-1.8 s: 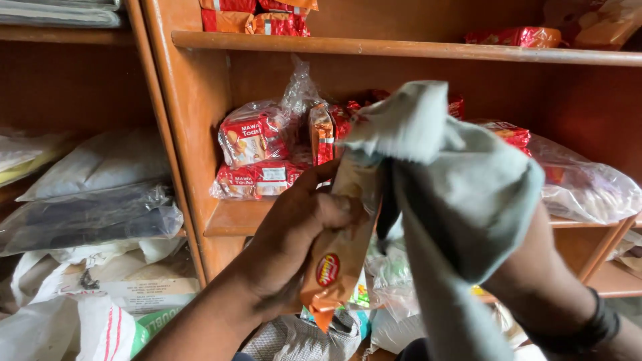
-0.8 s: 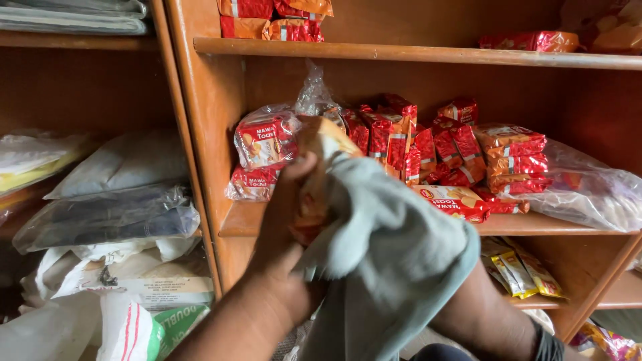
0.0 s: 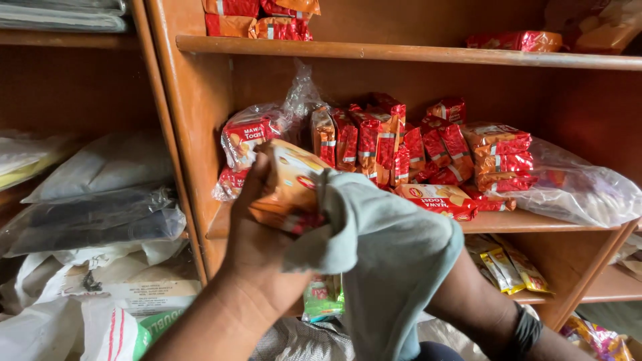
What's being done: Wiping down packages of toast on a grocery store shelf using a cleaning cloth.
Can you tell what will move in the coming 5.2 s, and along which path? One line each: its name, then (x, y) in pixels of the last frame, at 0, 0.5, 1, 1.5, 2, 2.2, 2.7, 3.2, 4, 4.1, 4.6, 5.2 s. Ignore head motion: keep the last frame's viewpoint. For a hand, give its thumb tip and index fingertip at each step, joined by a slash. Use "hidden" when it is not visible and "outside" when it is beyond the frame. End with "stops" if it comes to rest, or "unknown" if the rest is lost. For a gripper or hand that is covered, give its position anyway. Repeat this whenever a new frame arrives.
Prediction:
grey-green cleaning cloth: (386, 246) (390, 248) (435, 216) (411, 222) (407, 229) (399, 232) (442, 221) (414, 231) (533, 155) (531, 155) (528, 167) (513, 168)
red and orange toast packet: (293, 188) (317, 167) (360, 205) (325, 180) (322, 165) (317, 146) (357, 180) (327, 122) (379, 3) (365, 23) (380, 20) (367, 25)
left hand: (260, 153)/(303, 155) (311, 169)/(366, 184) (349, 175)/(385, 178) (286, 140)/(336, 149) (294, 136)/(330, 144) (279, 139)/(312, 155) (316, 145)/(335, 146) (336, 171)/(290, 118) (380, 16)/outside (367, 23)/outside (363, 14)/(379, 7) (364, 32)/(361, 16)
right hand: (381, 269)/(377, 247) (395, 278)/(387, 247) (411, 183)/(401, 172) (409, 214)/(401, 194) (395, 237)/(378, 205) (380, 241)/(370, 225) (445, 192)/(427, 185) (407, 243)/(403, 227) (518, 159)/(519, 133) (521, 152)/(526, 127) (508, 152)/(510, 135) (490, 164)/(493, 152)

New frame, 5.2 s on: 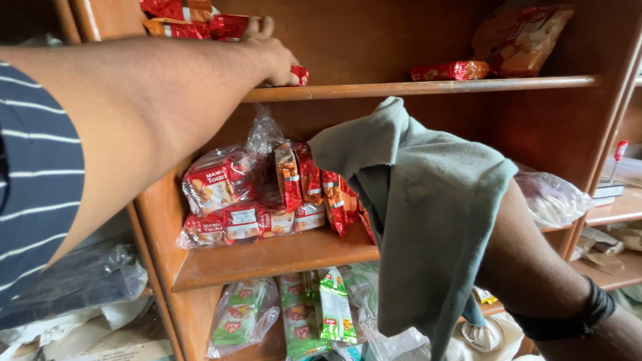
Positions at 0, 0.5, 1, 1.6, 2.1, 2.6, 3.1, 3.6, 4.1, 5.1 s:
grey-green cleaning cloth: (426, 206) (428, 212) (412, 233) (404, 236) (352, 258) (338, 251) (373, 249) (352, 285) (375, 251) (388, 260)
red and orange toast packet: (296, 76) (291, 76) (273, 76) stops
red and orange toast packet: (288, 178) (288, 178) (303, 175) (269, 194) (300, 202) (300, 160) (279, 200) (260, 174) (270, 207) (295, 225)
left hand: (294, 82)/(291, 67) (278, 79)/(264, 75) (303, 167)/(291, 134) (257, 187)/(242, 172) (298, 225)/(297, 207) (252, 220)/(289, 192) (258, 222)/(314, 198) (235, 188)/(287, 188) (265, 220)/(285, 170) (298, 227)/(309, 231)
right hand: (407, 204)/(407, 192) (406, 207)/(407, 190) (406, 193)/(396, 202) (397, 211)/(391, 202) (355, 265)/(343, 222) (333, 307)/(321, 233) (378, 277)/(370, 244) (359, 291)/(345, 264) (367, 246)/(359, 228) (376, 254)/(371, 243)

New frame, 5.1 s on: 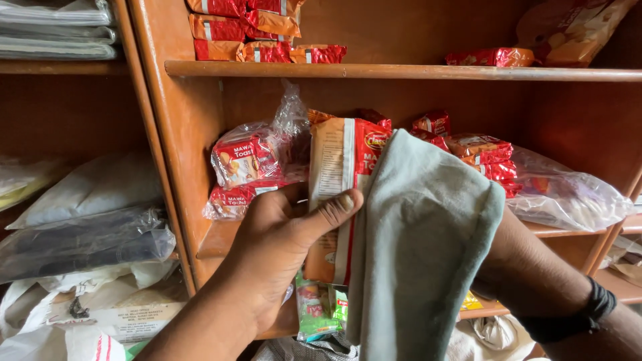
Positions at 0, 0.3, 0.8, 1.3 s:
grey-green cleaning cloth: (421, 241) (412, 244) (411, 254) (402, 258)
red and orange toast packet: (346, 196) (321, 189) (322, 194) (327, 197)
left hand: (348, 198)/(353, 204) (319, 187)/(330, 184) (348, 203)/(346, 189) (332, 192)/(339, 187)
right hand: (410, 234)/(406, 224) (399, 237)/(388, 214) (393, 233)/(376, 205) (398, 250)/(384, 220)

